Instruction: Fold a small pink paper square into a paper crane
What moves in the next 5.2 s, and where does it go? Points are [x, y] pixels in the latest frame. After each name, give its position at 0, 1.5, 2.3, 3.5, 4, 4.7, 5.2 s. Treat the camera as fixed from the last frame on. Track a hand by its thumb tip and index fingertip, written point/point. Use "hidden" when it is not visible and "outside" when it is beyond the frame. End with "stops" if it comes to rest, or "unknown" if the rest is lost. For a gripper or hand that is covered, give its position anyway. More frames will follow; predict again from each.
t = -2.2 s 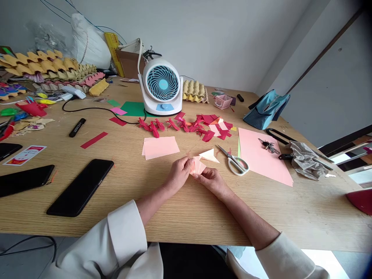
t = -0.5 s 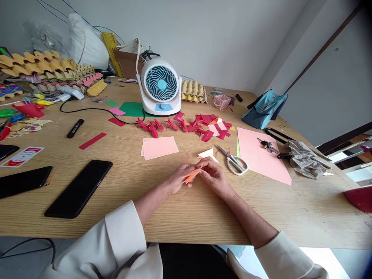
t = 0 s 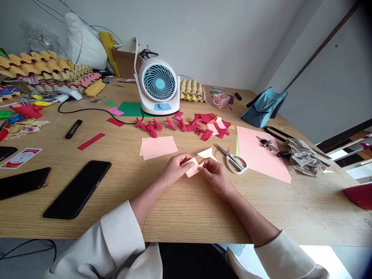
small pink origami paper: [193, 168] [196, 178] [197, 181] [199, 178] [199, 178] [197, 177] [196, 178]
left hand: [195, 161]/[194, 164] [190, 188]/[200, 183] [197, 179]/[198, 183] [197, 178]/[195, 179] [196, 178]/[195, 180] [193, 184]/[201, 179] [192, 187]/[200, 179]
right hand: [198, 167]/[200, 167] [203, 184]/[199, 183] [202, 180]/[204, 183] [205, 177]/[206, 179] [204, 177]/[206, 180] [204, 176]/[206, 179] [208, 182]/[199, 179]

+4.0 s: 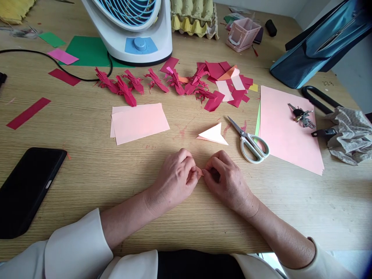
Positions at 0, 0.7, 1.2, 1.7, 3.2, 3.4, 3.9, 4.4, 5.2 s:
small pink origami paper: [199, 172] [196, 172] [194, 172] [193, 169] [190, 179] [189, 170] [190, 165] [194, 171] [191, 168]
left hand: [194, 171]/[193, 174] [191, 182]/[202, 174] [188, 185]/[201, 174] [188, 187]/[198, 173] [201, 175]/[193, 172] [206, 169]/[198, 162] [201, 157]/[197, 156] [208, 167]/[199, 165] [199, 155]/[194, 162]
right hand: [207, 170]/[209, 176] [206, 169]/[208, 175] [212, 179]/[200, 175] [213, 187]/[201, 178] [222, 169]/[211, 172] [218, 163]/[211, 161] [193, 164]/[198, 162] [192, 166]/[197, 166] [190, 165]/[197, 166]

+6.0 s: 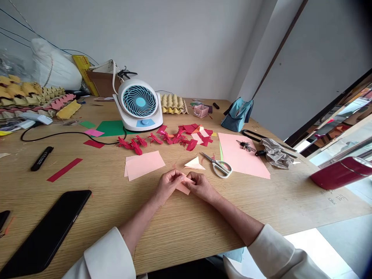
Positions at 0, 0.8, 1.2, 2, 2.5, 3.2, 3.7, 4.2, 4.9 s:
white-handled scissors: [217, 165] [216, 163] [216, 163] [194, 182] [195, 184] stops
left hand: [186, 176]/[184, 179] [182, 172]/[179, 176] [180, 172]/[178, 175] [180, 173]/[178, 176] [179, 173]/[179, 176] [179, 173]/[179, 177] [179, 173]/[177, 178] [179, 173]/[178, 177] [175, 175]/[176, 179]
right hand: [182, 181]/[190, 186] [215, 165]/[216, 162] [217, 167]/[220, 165] [192, 189]/[196, 191] [193, 191]/[198, 193] [194, 191]/[200, 193] stops

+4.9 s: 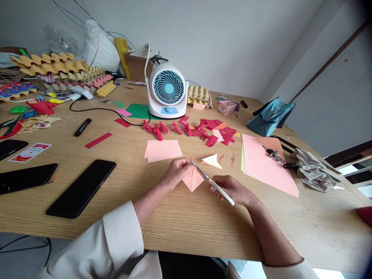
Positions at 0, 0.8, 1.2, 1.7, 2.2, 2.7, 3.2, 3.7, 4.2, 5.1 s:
small pink origami paper: [193, 179] [193, 179] [193, 179] [192, 179] [193, 179] [192, 179] [192, 179] [194, 178] [199, 179] [202, 181]
white-handled scissors: [212, 182] [213, 182] [213, 182] [213, 182] [214, 183] [214, 183] [215, 183] [244, 164] [250, 171] [250, 171]
left hand: [193, 167]/[192, 171] [193, 167]/[192, 172] [194, 167]/[191, 172] [193, 165]/[191, 172] [194, 166]/[190, 173] [194, 166]/[190, 173] [194, 166]/[191, 172] [194, 167]/[193, 171] [200, 167]/[198, 172] [202, 170]/[199, 177]
right hand: [209, 189]/[216, 192] [209, 189]/[218, 193] [210, 189]/[218, 193] [210, 189]/[218, 193] [211, 190]/[217, 194] [211, 190]/[217, 194] [211, 188]/[216, 192] [242, 169]/[248, 172] [210, 171]/[208, 172] [200, 178]/[203, 183]

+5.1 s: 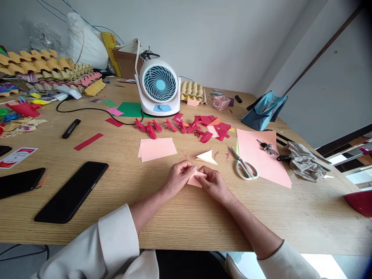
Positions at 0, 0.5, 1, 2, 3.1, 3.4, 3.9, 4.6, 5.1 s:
small pink origami paper: [196, 178] [198, 175] [198, 179] [199, 178] stops
left hand: [196, 167]/[193, 174] [198, 170]/[201, 168] [199, 172]/[197, 174] [199, 174]/[195, 175] [196, 171]/[198, 172] [197, 171]/[198, 173] [196, 172]/[198, 173] [196, 172]/[197, 173] [196, 169]/[193, 174]
right hand: [194, 175]/[197, 180] [200, 171]/[200, 178] [199, 172]/[200, 180] [198, 173]/[200, 178] [202, 171]/[203, 174] stops

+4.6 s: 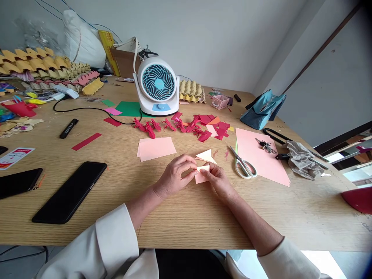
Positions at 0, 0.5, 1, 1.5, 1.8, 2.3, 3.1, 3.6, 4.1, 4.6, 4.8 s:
right hand: [201, 169]/[204, 174] [198, 170]/[202, 175] [195, 173]/[197, 176] [196, 173]/[202, 177] [195, 173]/[200, 176] [196, 172]/[197, 176] [194, 173]/[199, 179] [193, 175]/[200, 181] [194, 174]/[201, 179] stops

